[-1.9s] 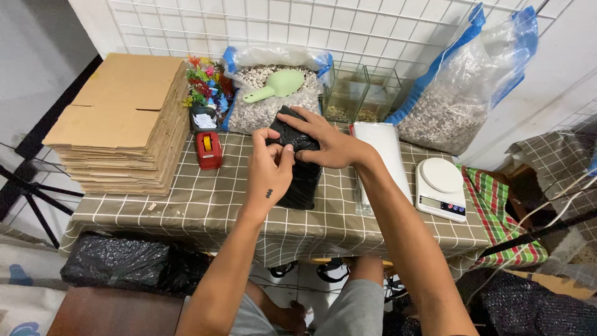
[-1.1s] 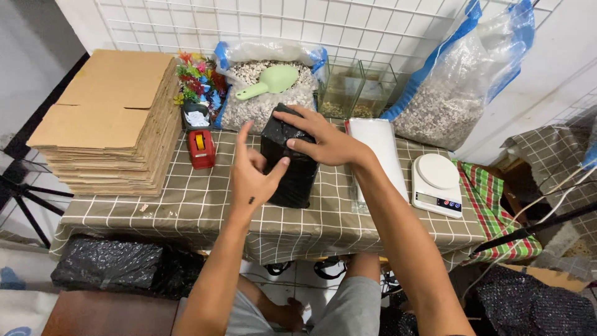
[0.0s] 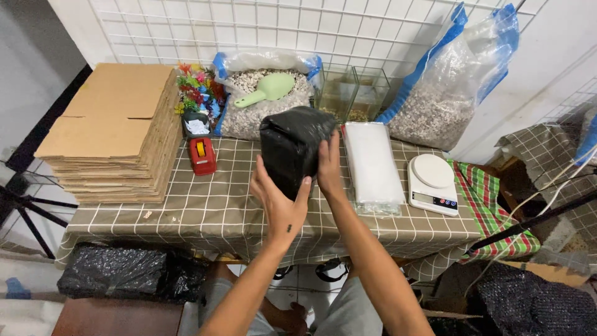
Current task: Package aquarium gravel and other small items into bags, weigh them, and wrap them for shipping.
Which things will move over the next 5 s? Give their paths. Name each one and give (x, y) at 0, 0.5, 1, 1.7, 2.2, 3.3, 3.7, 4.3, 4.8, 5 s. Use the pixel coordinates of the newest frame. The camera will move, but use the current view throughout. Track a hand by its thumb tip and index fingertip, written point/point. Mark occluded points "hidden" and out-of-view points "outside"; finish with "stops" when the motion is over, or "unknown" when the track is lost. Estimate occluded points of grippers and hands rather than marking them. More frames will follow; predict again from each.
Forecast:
black plastic-wrapped package: (295, 151) (297, 154) (299, 160) (296, 158) (296, 158) (308, 155) stops
left hand: (309, 180)/(260, 155) (312, 183)/(268, 158) (237, 166)/(228, 155) (205, 150)/(202, 161) (204, 161)/(207, 170) (296, 156)/(292, 140) (296, 156)/(290, 142) (295, 155)/(287, 142) (298, 161)/(271, 139) (296, 169)/(278, 131)
right hand: (324, 145)/(331, 131) (286, 154)/(295, 127) (296, 157)/(310, 138) (290, 158)/(304, 146) (293, 158)/(307, 147) (294, 165)/(309, 162) (292, 164)/(306, 162) (291, 164)/(303, 162) (294, 166)/(308, 162) (294, 168)/(311, 163)

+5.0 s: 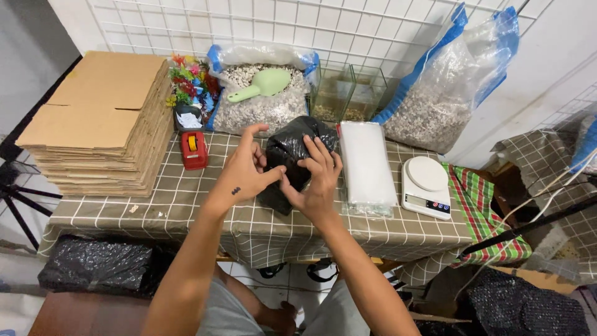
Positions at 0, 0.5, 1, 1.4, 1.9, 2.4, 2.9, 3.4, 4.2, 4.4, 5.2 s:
black plastic-wrapped package: (293, 161) (295, 161) (298, 167) (265, 163) (294, 154) (273, 163) (278, 157) (286, 158) (281, 157) (269, 159) outside
left hand: (283, 172)/(267, 131) (299, 156)/(283, 131) (311, 218)/(261, 168) (261, 177)/(255, 163) (263, 156)/(265, 136) (244, 167)/(250, 153) (257, 142)/(252, 141) (265, 151)/(265, 148) (226, 182)/(213, 160) (271, 188)/(259, 163) outside
right hand: (282, 171)/(299, 166) (275, 182)/(296, 167) (329, 176)/(344, 150) (313, 186)/(322, 155) (266, 203)/(315, 168) (265, 188)/(282, 149) (283, 157)/(269, 153) (292, 153)/(291, 151) (282, 164)/(290, 137) (277, 188)/(315, 132) (131, 305)/(126, 255)

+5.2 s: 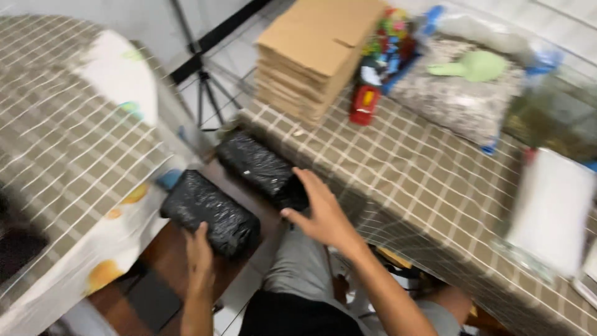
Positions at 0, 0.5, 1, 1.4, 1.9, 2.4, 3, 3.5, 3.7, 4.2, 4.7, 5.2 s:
black plastic-wrapped package: (211, 214) (216, 199) (223, 195) (286, 204) stops
small clear plastic bag: hidden hidden hidden hidden hidden hidden hidden hidden hidden (559, 206) (490, 203) (442, 184)
left hand: (202, 225)/(188, 224) (220, 209)/(195, 202) (237, 201)/(198, 201) (244, 204)/(241, 186) (330, 197)/(334, 189) (519, 232)/(522, 206) (531, 226)/(522, 207) (548, 204)/(524, 183) (534, 204)/(520, 180) (468, 207)/(473, 200) (466, 187)/(449, 164) (413, 152)/(413, 150)
right hand: (285, 211)/(295, 170) (263, 189)/(271, 161) (266, 184)/(264, 160) (326, 190)/(313, 180) (373, 232)/(363, 215) outside (594, 239)/outside (576, 223)/(596, 218) (572, 225)/outside (560, 215)/(560, 215) (526, 204)/(500, 201) (484, 220)/(475, 226)

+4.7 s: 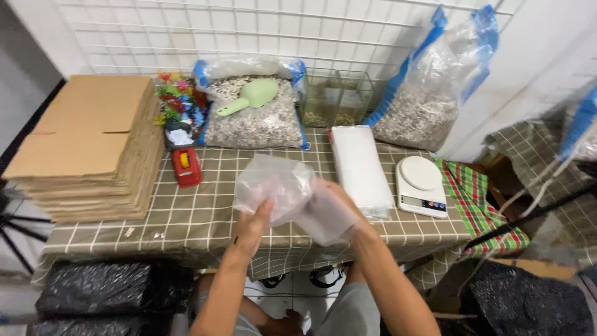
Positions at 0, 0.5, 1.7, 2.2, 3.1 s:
small clear plastic bag: (294, 198) (266, 200) (278, 194) (301, 220) (292, 223)
left hand: (273, 196)/(264, 180) (226, 189)/(228, 186) (300, 217)/(300, 216) (291, 200)/(271, 163) (285, 181)/(286, 191)
right hand: (304, 188)/(291, 196) (310, 206)/(308, 214) (295, 199)/(292, 188) (301, 210)/(295, 205) (313, 198)/(308, 204)

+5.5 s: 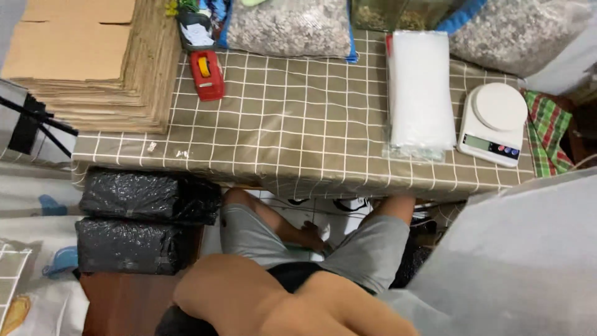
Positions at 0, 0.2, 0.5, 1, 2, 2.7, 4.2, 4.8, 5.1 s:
small clear plastic bag: hidden (470, 270) (375, 235) (318, 163) (323, 156) (347, 148) (344, 171) (342, 174) (339, 173)

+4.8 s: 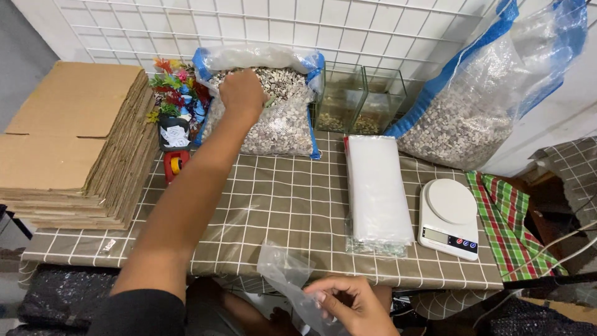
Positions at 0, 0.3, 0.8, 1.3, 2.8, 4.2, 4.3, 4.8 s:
small clear plastic bag: (294, 285) (291, 283) (291, 288) (351, 248) (310, 208) (265, 225) (264, 227) (229, 229)
light green plastic scoop: (261, 101) (257, 94) (257, 93) (250, 93) (227, 88) (151, 240) (150, 241) (172, 209)
left hand: (272, 98)/(250, 91) (270, 101)/(245, 102) (261, 105)/(241, 101) (253, 102)/(233, 111) (223, 104)/(215, 98) (125, 267)/(132, 239) (125, 269)/(134, 240) (160, 212)/(132, 189)
right hand: (316, 293)/(304, 292) (316, 293)/(304, 292) (315, 298)/(304, 296) (390, 242)/(384, 229) (339, 196)/(332, 188) (213, 201)/(211, 194) (210, 207)/(206, 199) (209, 180)/(198, 173)

